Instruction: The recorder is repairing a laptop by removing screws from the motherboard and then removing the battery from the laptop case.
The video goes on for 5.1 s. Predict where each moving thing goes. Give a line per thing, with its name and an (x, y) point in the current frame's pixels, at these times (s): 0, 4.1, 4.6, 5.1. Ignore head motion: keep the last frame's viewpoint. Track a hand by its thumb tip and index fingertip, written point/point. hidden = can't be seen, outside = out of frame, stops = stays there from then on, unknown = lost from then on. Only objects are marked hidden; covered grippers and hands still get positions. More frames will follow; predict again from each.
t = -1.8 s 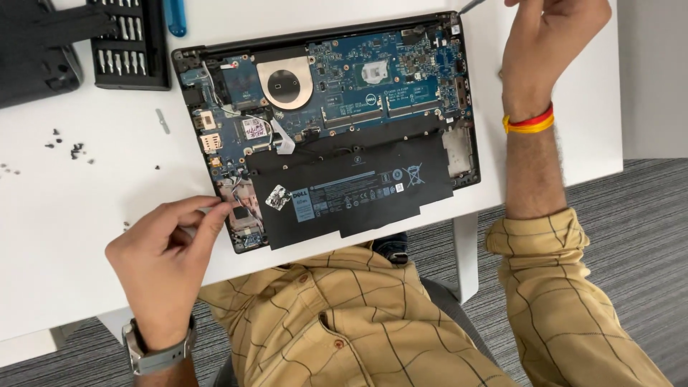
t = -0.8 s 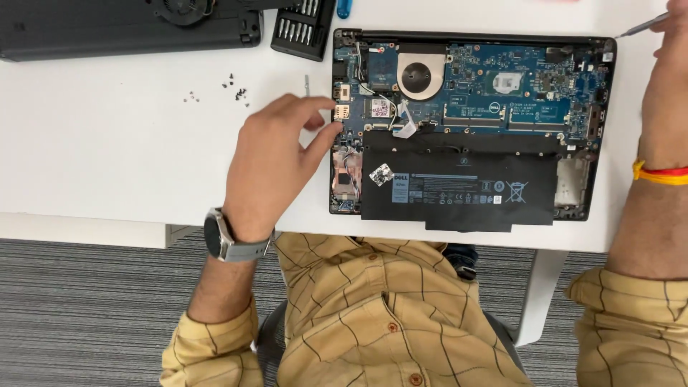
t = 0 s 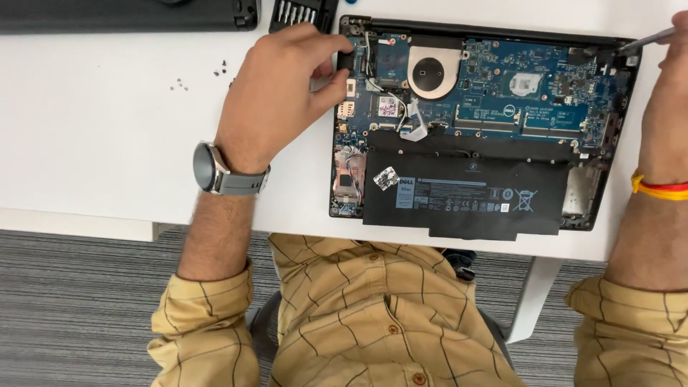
silver precision screwdriver: (654, 39) outside hidden hidden
left hand: (344, 73)/(348, 46) outside unknown
right hand: (683, 48)/(668, 39) outside outside outside

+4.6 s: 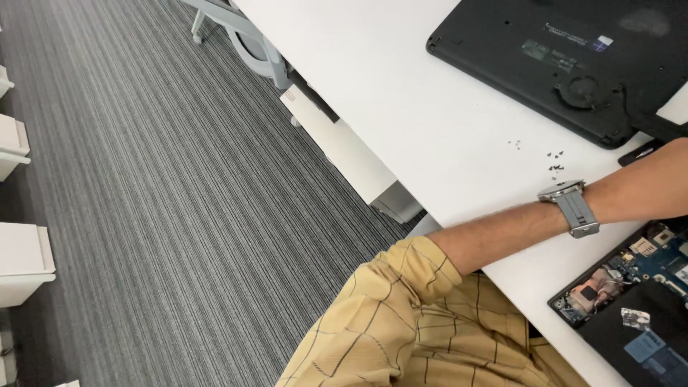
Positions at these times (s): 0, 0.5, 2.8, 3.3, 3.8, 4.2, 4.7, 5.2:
silver precision screwdriver: hidden hidden hidden hidden hidden outside outside (685, 250)

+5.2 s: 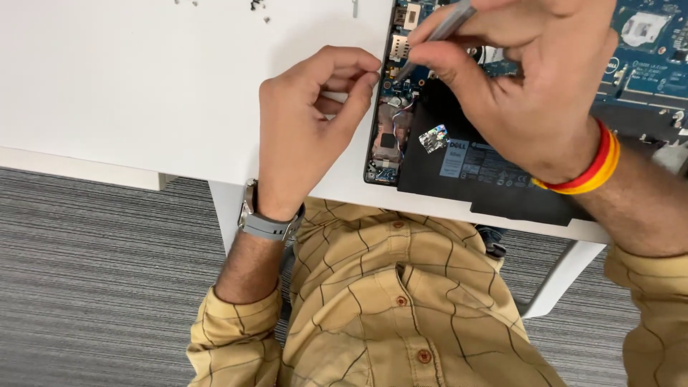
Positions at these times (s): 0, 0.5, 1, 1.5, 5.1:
black Dell laptop battery: (497, 170) (497, 170) (497, 170) (549, 138) (535, 103)
silver precision screwdriver: (443, 32) (519, 31) (560, 113) (588, 167) hidden
left hand: (370, 77)/(374, 60) (372, 82)/(377, 65) (383, 108)/(378, 61) (383, 174)/(391, 139) (452, 171)/(494, 150)
right hand: (430, 62)/(440, 45) (504, 63)/(510, 50) (594, 203)/(613, 173) (551, 196)/(577, 139) (683, 221)/(685, 209)

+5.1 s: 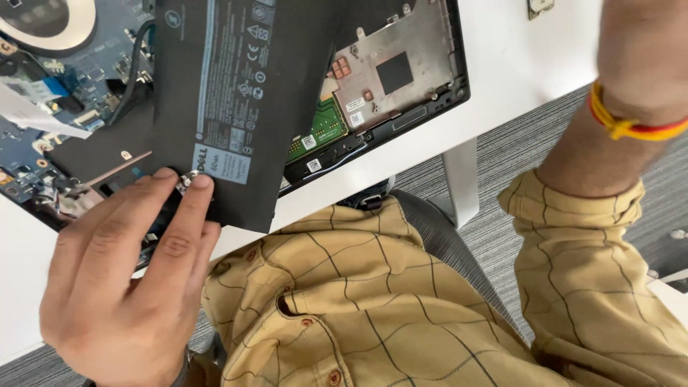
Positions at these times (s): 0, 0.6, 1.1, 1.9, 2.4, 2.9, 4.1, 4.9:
black Dell laptop battery: (245, 75) (212, 78) (162, 105) (273, 143) (247, 140) (245, 142) (228, 147) (214, 143)
silver precision screwdriver: hidden hidden hidden (535, 76) (486, 22) (471, 17) (493, 41) (498, 38)
left hand: (206, 220)/(201, 185) (173, 228)/(161, 182) (119, 194)/(81, 169) (146, 234)/(141, 208) (136, 232)/(139, 180) (188, 255)/(111, 223) (149, 260)/(84, 239) (115, 266)/(68, 256)
right hand: (560, 44)/(558, 25) (639, 2)/(582, 1) (436, 28)/outside (443, 61)/(480, 92) (416, 59)/(458, 110) (384, 131)/(451, 106) (381, 127)/(461, 118) (383, 96)/(463, 103)

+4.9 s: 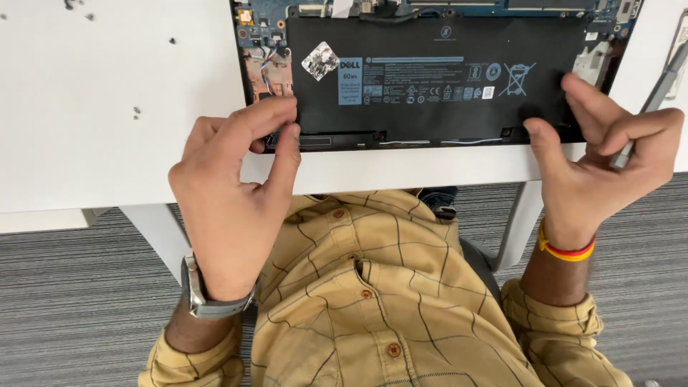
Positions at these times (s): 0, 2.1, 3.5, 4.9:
black Dell laptop battery: (432, 78) outside stops
silver precision screwdriver: (652, 102) hidden outside outside
left hand: (292, 133)/(285, 102) (293, 1)/outside (318, 26)/(296, 9) (289, 19)/outside
right hand: (527, 115)/(603, 136) outside/(503, 2) (378, 48)/(419, 51) (389, 37)/(430, 45)

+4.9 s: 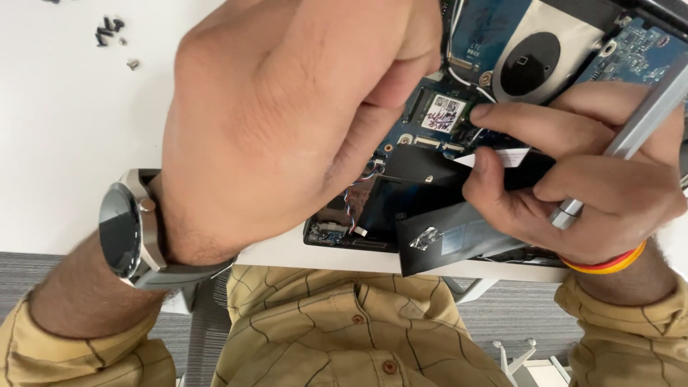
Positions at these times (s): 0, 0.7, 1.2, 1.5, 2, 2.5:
silver precision screwdriver: (636, 127) (622, 112) (581, 105) (524, 96) (441, 106) (434, 126)
left hand: (396, 133)/(413, 91) (334, 138)/(321, 118) (332, 122)/(305, 86) (338, 146)/(319, 122) (320, 131)/(305, 109) (320, 137)/(306, 112)
right hand: (492, 149)/(556, 208) (502, 136)/(564, 170) unknown

